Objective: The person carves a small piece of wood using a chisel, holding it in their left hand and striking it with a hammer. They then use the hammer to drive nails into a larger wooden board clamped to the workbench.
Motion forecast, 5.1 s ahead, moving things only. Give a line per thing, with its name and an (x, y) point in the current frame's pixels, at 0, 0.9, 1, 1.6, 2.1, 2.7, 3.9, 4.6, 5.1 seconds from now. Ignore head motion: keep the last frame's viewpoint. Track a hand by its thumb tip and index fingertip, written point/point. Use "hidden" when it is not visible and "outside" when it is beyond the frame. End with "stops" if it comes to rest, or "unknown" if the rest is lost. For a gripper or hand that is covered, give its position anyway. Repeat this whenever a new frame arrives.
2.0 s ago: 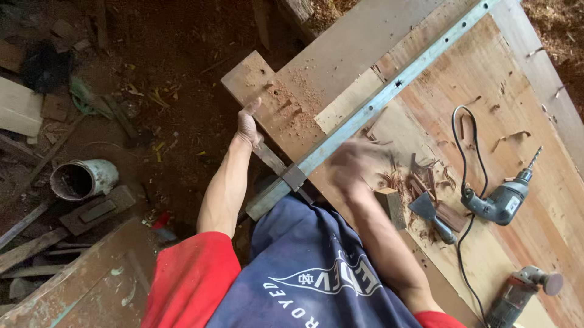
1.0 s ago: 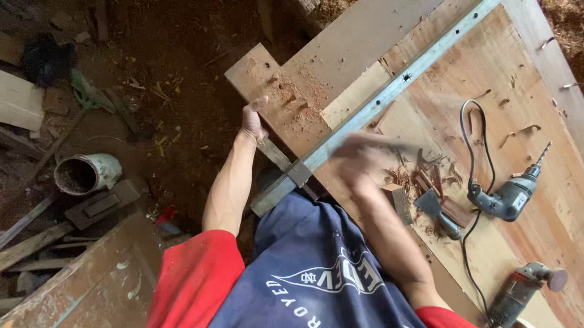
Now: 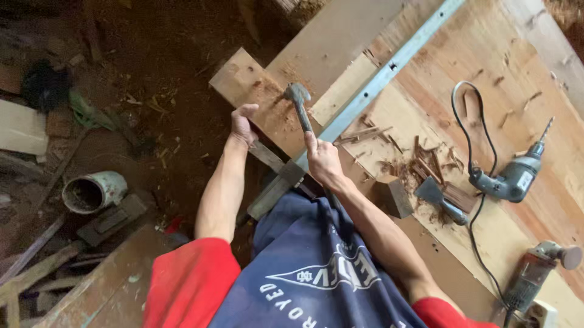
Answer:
claw hammer: (303, 117) (395, 178) (391, 174) (335, 139) (295, 121) (283, 128) (396, 78) (290, 134) (351, 173)
wooden peg: hidden (380, 121) (382, 127) (252, 97) (255, 97) (251, 101) stops
left hand: (251, 107)/(256, 107) (370, 134)/(371, 124) (358, 127)/(359, 121) (258, 95)/(252, 94) (261, 96)/(255, 98) (245, 111)/(247, 108) (249, 125)/(250, 123) (251, 122)/(255, 117) (308, 126)/(310, 119)
right hand: (309, 135)/(313, 158) (392, 192)/(379, 205) (388, 192)/(376, 205) (338, 152)/(334, 168) (304, 140)/(299, 147) (294, 142)/(294, 156) (344, 148)/(326, 162) (297, 148)/(297, 171) (353, 193)/(346, 207)

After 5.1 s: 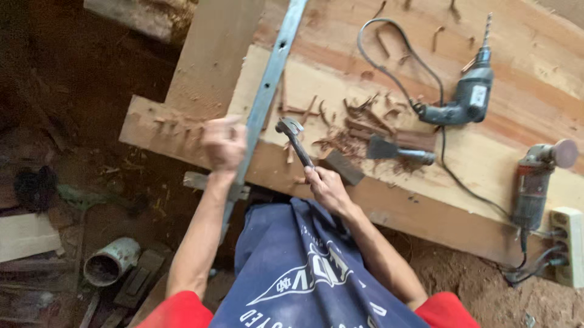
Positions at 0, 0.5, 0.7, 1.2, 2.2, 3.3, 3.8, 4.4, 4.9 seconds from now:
claw hammer: (299, 150) (365, 167) (367, 161) (346, 107) outside outside outside outside outside
wooden peg: hidden (319, 108) (331, 40) outside outside outside stops
left hand: (238, 126)/(236, 118) (307, 117)/(309, 109) (310, 66)/(314, 50) outside outside outside outside outside outside
right hand: (308, 169)/(310, 184) (363, 178)/(357, 190) (363, 172)/(360, 185) (338, 124)/(335, 136) outside outside outside outside outside/(320, 23)

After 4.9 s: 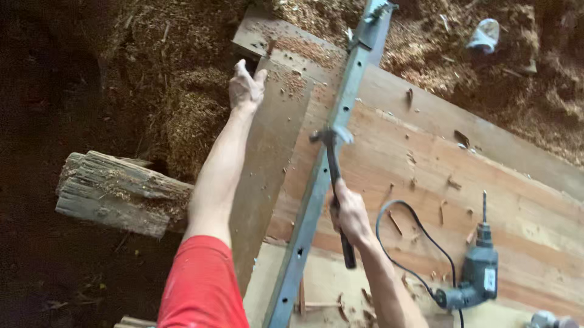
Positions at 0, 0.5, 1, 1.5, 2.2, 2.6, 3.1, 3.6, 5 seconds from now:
claw hammer: (335, 178) (359, 248) (359, 241) (360, 256) (364, 258) (367, 255) (364, 221) (349, 149) (363, 48)
wooden peg: hidden hidden hidden hidden (336, 288) (294, 101) (285, 49) (281, 38) (297, 59)
left hand: (263, 73)/(242, 63) (307, 225)/(300, 220) (279, 280)/(285, 273) (292, 278)/(292, 273) (321, 274)/(319, 265) (282, 86)/(282, 77) (277, 40)/(276, 39) (282, 42)/(280, 36) (282, 101)/(271, 78)
right hand: (343, 180)/(335, 207) (361, 258)/(356, 275) (362, 251)/(355, 272) (362, 266)/(354, 282) (364, 265)/(355, 282) (366, 266)/(358, 284) (362, 237)/(350, 247) (349, 165)/(337, 169) (369, 60)/(347, 80)

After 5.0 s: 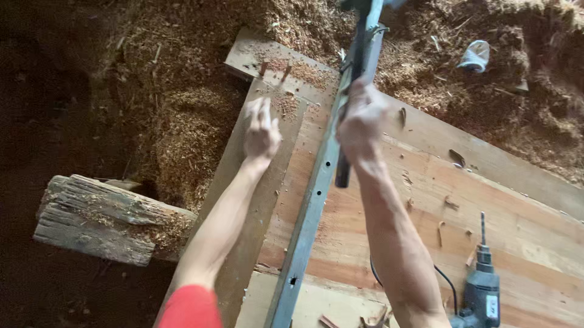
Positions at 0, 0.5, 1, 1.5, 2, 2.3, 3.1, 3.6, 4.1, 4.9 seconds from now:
claw hammer: (357, 68) (345, 84) (331, 99) (303, 94) (298, 104) (352, 68) (365, 314) (364, 314) (379, 320) outside
wooden peg: (328, 322) (328, 322) (328, 322) (328, 322) (328, 322) (328, 322) (328, 322) outside (354, 315) (296, 326)
left hand: (274, 119)/(262, 96) (257, 132)/(231, 130) (257, 130)/(233, 126) (253, 131)/(235, 134) (255, 131)/(232, 128) (253, 131)/(231, 130) (239, 163)/(226, 142) (318, 321)/(328, 308) (336, 310)/(336, 298) (290, 305)/(289, 289)
right hand: (363, 81)/(341, 102) (345, 87)/(332, 104) (331, 109)/(323, 130) (308, 101)/(308, 112) (307, 107)/(308, 117) (335, 87)/(332, 83) (369, 326)/outside outside outside outside

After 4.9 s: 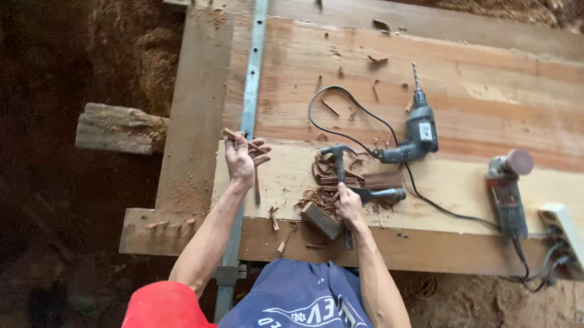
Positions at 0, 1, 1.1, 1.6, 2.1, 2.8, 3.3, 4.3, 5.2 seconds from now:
claw hammer: (341, 178) (342, 162) (335, 153) (303, 123) (263, 5) outside outside (266, 23) (251, 24)
wooden peg: (243, 141) (221, 29) (224, 24) (229, 14) (241, 16) (243, 25) stops
left hand: (241, 136)/(244, 133) (230, 36)/(230, 35) (233, 30)/(233, 30) (233, 20)/(236, 20) (238, 25)/(239, 18) (228, 29)/(227, 23) (225, 30)/(225, 25) (221, 70)/(204, 75) (218, 74)/(205, 79)
right hand: (341, 184)/(336, 199) (340, 174)/(336, 185) (332, 167)/(329, 177) (301, 131)/(300, 140) (264, 24)/(266, 33) outside outside (268, 24)/(274, 40) (259, 23)/(263, 37)

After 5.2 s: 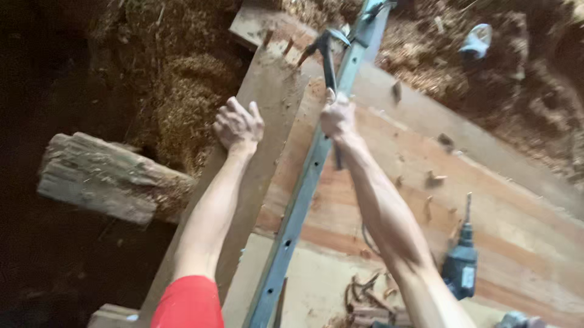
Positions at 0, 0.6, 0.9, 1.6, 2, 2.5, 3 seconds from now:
claw hammer: (329, 77) (332, 77) (414, 57) (337, 74) (338, 79) (358, 140) (365, 223)
left hand: (254, 105)/(233, 101) (255, 100)/(234, 97) (253, 102)/(233, 100) (252, 104)/(232, 101) (251, 103)/(229, 98) (250, 107)/(230, 90) (253, 141)/(249, 120)
right hand: (342, 83)/(336, 98) (332, 86)/(331, 99) (400, 77)/(376, 77) (342, 78)/(338, 95) (344, 82)/(337, 97) (358, 155)/(355, 169) (362, 260)/(364, 255)

